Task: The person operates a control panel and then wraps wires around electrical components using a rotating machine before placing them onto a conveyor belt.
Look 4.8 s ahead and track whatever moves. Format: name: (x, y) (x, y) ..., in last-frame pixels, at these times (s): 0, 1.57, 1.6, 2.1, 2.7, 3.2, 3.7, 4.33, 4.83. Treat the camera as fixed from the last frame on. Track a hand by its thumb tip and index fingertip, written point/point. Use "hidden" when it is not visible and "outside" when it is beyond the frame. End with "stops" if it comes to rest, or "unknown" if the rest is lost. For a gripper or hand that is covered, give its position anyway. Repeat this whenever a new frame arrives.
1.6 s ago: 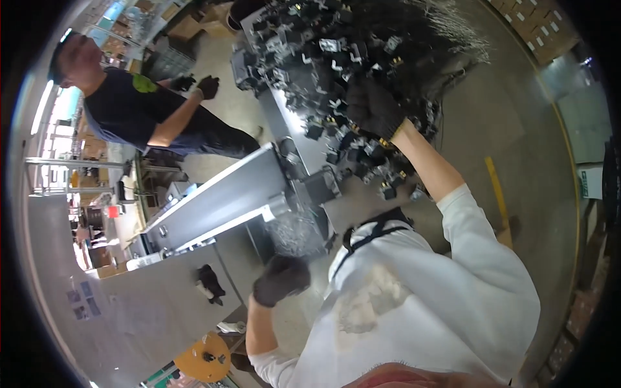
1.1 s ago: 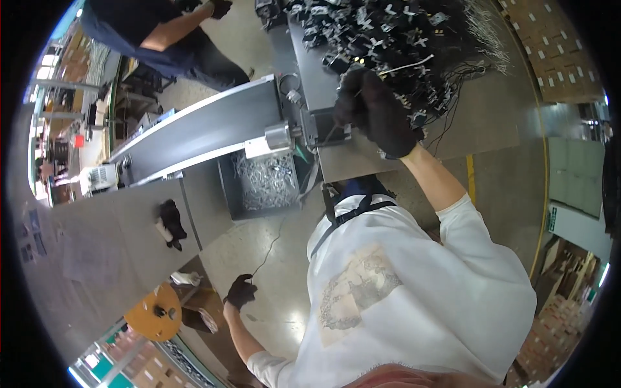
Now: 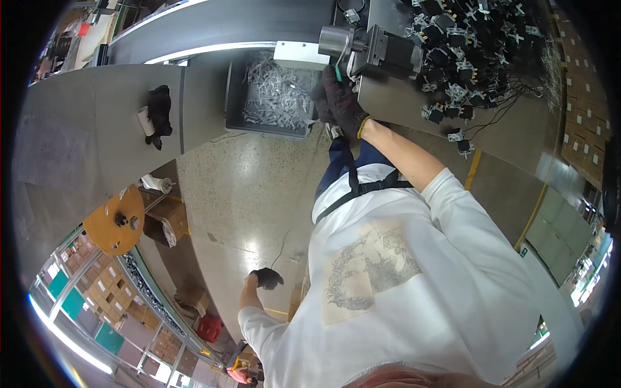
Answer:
black thermostat with capillary wire: (269, 278) hidden hidden hidden hidden hidden hidden outside outside
left hand: (280, 276)/(281, 280) (300, 71)/(297, 64) (317, 73)/(312, 57) (382, 97)/(377, 58) (423, 65)/(428, 34) (425, 34)/(426, 25) (446, 85)/(447, 65) (313, 18)/(318, 10) (259, 41)/(240, 42)
right hand: (331, 65)/(317, 92) (317, 90)/(323, 30) (322, 91)/(328, 28) (407, 95)/(439, 11) (432, 36)/(401, 36) (442, 54)/(436, 36) (490, 63)/(487, 42) (489, 120)/(491, 102) (499, 113)/(487, 99)

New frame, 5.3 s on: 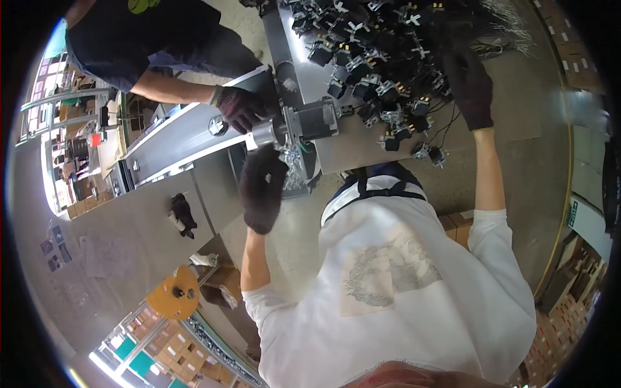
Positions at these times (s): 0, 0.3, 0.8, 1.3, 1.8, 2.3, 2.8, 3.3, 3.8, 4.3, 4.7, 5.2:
black thermostat with capillary wire: hidden hidden hidden (430, 54) (411, 59) (368, 112) (337, 132) (339, 124) (351, 143) (317, 151) (313, 123) (298, 125)
left hand: (280, 166)/(271, 149) (305, 177)/(298, 160) (309, 169)/(307, 151) (436, 78)/(429, 60) (451, 65)/(456, 56) (393, 106)/(401, 102) (369, 132)/(374, 134) (367, 129)/(370, 132) (373, 141)/(382, 146) (332, 158)/(343, 160) (337, 131)/(346, 132) (336, 99)/(339, 110)
right hand: (449, 59)/(455, 42) (418, 35)/(434, 20) (406, 12)/outside (443, 56)/(456, 39) (463, 52)/(449, 47) (438, 7)/(427, 20) (422, 24)/(424, 25) (438, 32)/(428, 27) (411, 21)/(410, 11) (407, 26)/(400, 32) (442, 58)/(454, 35) (496, 19)/(493, 15)

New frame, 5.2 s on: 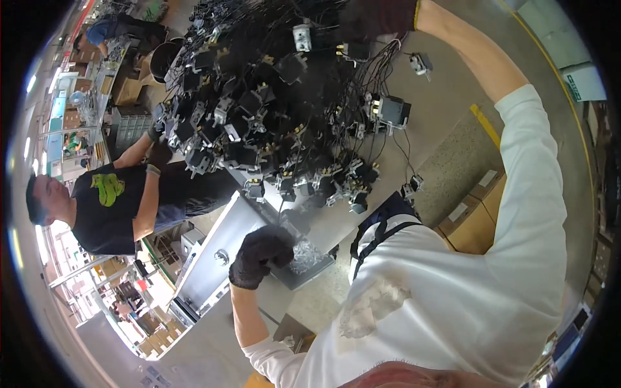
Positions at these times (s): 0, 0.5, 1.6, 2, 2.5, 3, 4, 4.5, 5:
black thermostat with capillary wire: (276, 252) (282, 235) (358, 171) (353, 163) hidden hidden hidden hidden hidden
black thermostat with capillary wire: (408, 192) (408, 192) (408, 192) (401, 189) (363, 197) (359, 212) (302, 342) (308, 326) (337, 333)
black thermostat with capillary wire: (416, 182) (416, 182) (418, 179) (410, 178) (394, 161) (366, 145) (389, 166) stops
left hand: (275, 244)/(285, 243) (286, 213)/(299, 218) (374, 197)/(373, 187) (412, 206)/(397, 189) (376, 197)/(373, 191) (364, 203)/(368, 199) (305, 334)/(307, 333) (311, 326)/(312, 321) (362, 303)/(345, 294)
right hand: (359, 30)/(356, 24) (355, 16)/(355, 9) (409, 186)/(417, 166) (406, 171)/(408, 176) (393, 156)/(398, 161) (365, 134)/(363, 140) (370, 61)/(368, 58) (397, 74)/(381, 84) (296, 235)/(294, 252)

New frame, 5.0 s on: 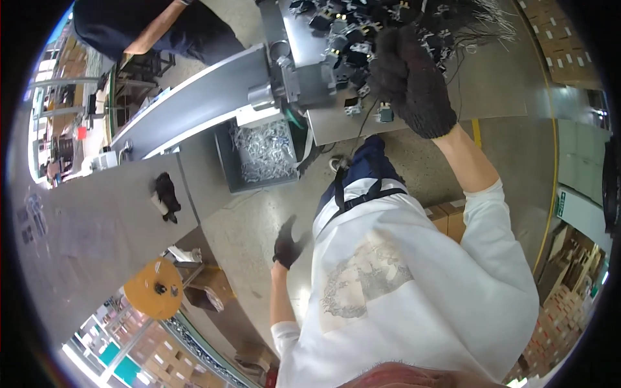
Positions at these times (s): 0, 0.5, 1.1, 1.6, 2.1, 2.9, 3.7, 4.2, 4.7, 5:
black thermostat with capillary wire: (289, 244) (299, 201) (263, 254) (278, 265) (292, 296) (289, 182) (261, 116) (286, 111) (317, 114) (321, 111)
left hand: (307, 236)/(293, 216) (341, 175)/(334, 161) (293, 231)/(287, 238) (299, 252)/(296, 244) (314, 296)/(312, 293) (307, 179)/(305, 182) (270, 119)/(272, 116) (307, 144)/(286, 116) (325, 126)/(315, 95) (325, 115)/(320, 89)
right hand: (410, 28)/(384, 46) (172, 51)/(165, 92) (276, 3)/(283, 24) (270, 92)/(267, 106) (256, 139)/(261, 142) (277, 141)/(280, 132) (294, 112)/(291, 98) (281, 142)/(254, 100) (317, 103)/(299, 108) (313, 98)/(307, 98)

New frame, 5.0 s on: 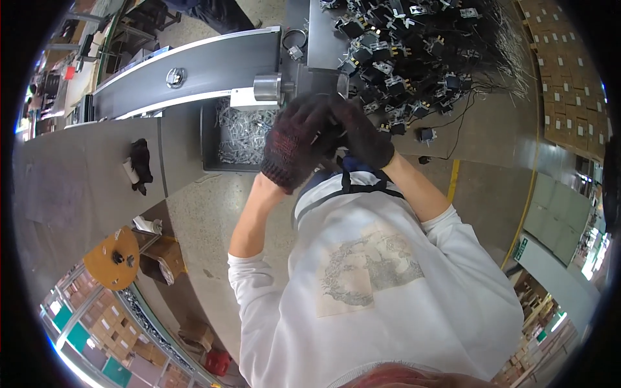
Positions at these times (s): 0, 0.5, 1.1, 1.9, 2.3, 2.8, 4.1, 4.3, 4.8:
black thermostat with capillary wire: (332, 131) (382, 58) (407, 58) (241, 62) (141, 89) stops
black thermostat with capillary wire: hidden hidden hidden hidden hidden hidden (244, 190) (224, 214) (242, 283)
left hand: (331, 133)/(335, 106) (304, 89)/(302, 68) (327, 101)/(329, 101) (241, 67)/(233, 58) (206, 61)/(197, 61) (301, 111)/(307, 96) (253, 190)/(252, 178) (233, 208)/(230, 195) (251, 279)/(254, 275)
right hand: (324, 112)/(314, 106) (329, 96)/(319, 84) (354, 80)/(344, 65) (371, 131)/(361, 116) (397, 124)/(400, 115) (383, 79)/(397, 79) (357, 125)/(340, 126) (358, 118)/(340, 126) (249, 108)/(241, 133)

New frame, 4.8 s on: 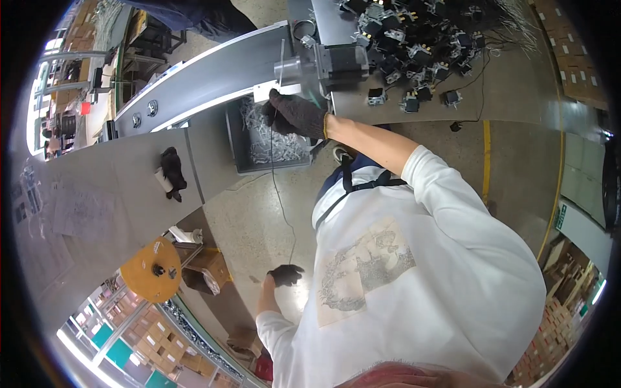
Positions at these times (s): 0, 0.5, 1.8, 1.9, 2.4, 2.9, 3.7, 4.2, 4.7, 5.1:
black thermostat with capillary wire: (288, 275) (293, 296) (270, 100) (266, 102) (327, 108) (341, 100) (344, 75) (340, 51) (243, 66) (243, 57)
left hand: (298, 274)/(301, 269) (302, 298)/(309, 299) (285, 103)/(285, 98) (286, 104)/(287, 101) (318, 150)/(310, 115) (343, 107)/(337, 85) (340, 71)/(336, 54) (342, 45)/(337, 31) (248, 64)/(237, 69) (220, 70)/(215, 70)
right hand: (275, 92)/(270, 117) (288, 123)/(286, 143) (313, 93)/(316, 83) (303, 101)/(300, 77) (307, 130)/(292, 83) (336, 80)/(323, 90) (349, 56)/(338, 59) (376, 53)/(359, 45) (437, 95)/(422, 91) (388, 97)/(388, 95)

